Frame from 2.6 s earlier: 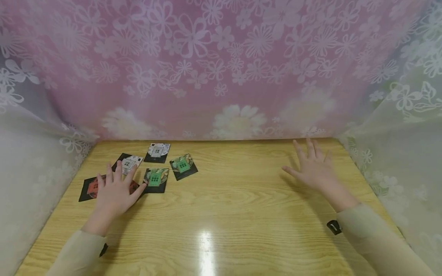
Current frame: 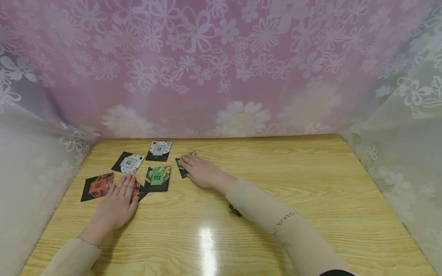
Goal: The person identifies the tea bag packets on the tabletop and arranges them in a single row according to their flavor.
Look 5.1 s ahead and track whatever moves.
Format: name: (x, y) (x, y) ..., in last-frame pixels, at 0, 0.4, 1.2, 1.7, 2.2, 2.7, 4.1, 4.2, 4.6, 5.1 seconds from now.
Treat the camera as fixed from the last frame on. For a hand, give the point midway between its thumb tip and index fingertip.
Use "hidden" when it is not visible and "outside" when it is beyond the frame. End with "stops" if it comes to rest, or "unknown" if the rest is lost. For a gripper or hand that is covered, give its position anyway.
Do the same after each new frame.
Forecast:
green tea bag packet: (188, 164) (198, 161) (228, 158) (252, 156) (274, 157) (297, 158) (317, 162) stops
right hand: (187, 168) (198, 165) (228, 160) (251, 158) unknown

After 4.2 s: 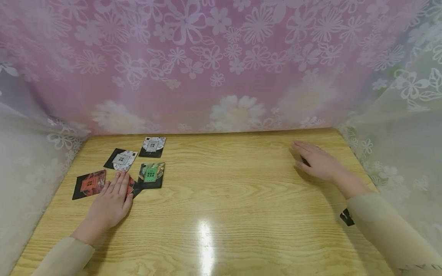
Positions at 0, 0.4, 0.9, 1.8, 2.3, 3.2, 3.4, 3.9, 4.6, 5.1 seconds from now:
green tea bag packet: (151, 176) (151, 176) (151, 176) (151, 176) (150, 175) (163, 173) (172, 169) (197, 162) (234, 156) (253, 155)
right hand: (296, 154) (268, 151) (226, 155) (170, 165) (150, 175) (164, 174) (173, 171) (199, 164) (235, 156) (255, 155)

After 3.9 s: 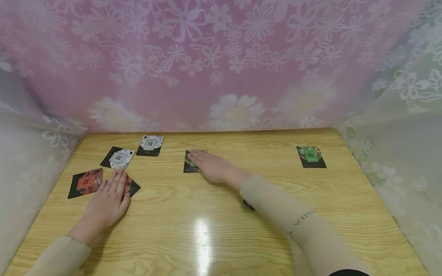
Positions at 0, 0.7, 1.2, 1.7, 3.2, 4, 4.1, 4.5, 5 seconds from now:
green tea bag packet: (195, 161) (233, 155) (252, 154) hidden hidden (280, 156) stops
red tea bag packet: (123, 187) (123, 187) (123, 187) (123, 187) (125, 187) (158, 178) (166, 176) (191, 166) (223, 161)
right hand: (197, 163) (234, 155) (254, 155) unknown

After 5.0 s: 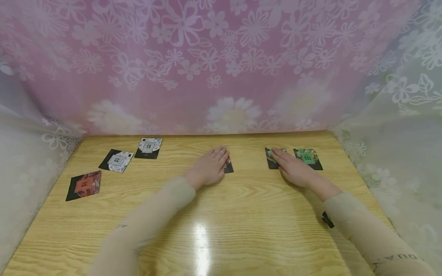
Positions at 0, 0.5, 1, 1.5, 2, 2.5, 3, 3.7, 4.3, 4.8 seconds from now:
red tea bag packet: (221, 163) (225, 162) (231, 161) (243, 159) (247, 159) stops
left hand: (232, 159) (231, 163) (233, 162) (244, 159) (249, 158) (249, 157) (231, 157) (183, 158) (142, 169) (108, 176)

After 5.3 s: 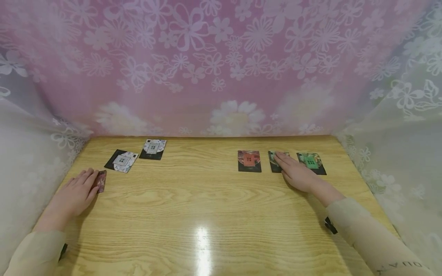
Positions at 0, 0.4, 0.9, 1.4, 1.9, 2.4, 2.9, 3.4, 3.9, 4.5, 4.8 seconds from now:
red tea bag packet: (89, 185) (89, 185) (96, 186) (112, 186) (131, 182) (157, 176) (182, 168) (203, 164) (207, 164) stops
left hand: (105, 179) (105, 179) (112, 181) (128, 181) (146, 179) (170, 174) (194, 166) (215, 162) (217, 161) (213, 160) (216, 163)

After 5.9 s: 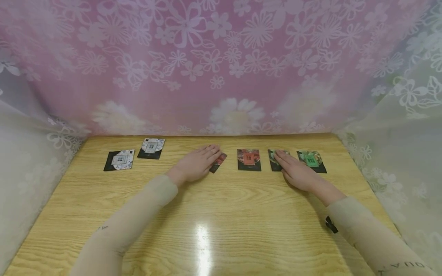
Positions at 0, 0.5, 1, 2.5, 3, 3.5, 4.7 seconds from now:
white tea bag packet: (151, 149) (151, 149) (151, 149) (151, 149) (151, 149) hidden (179, 156)

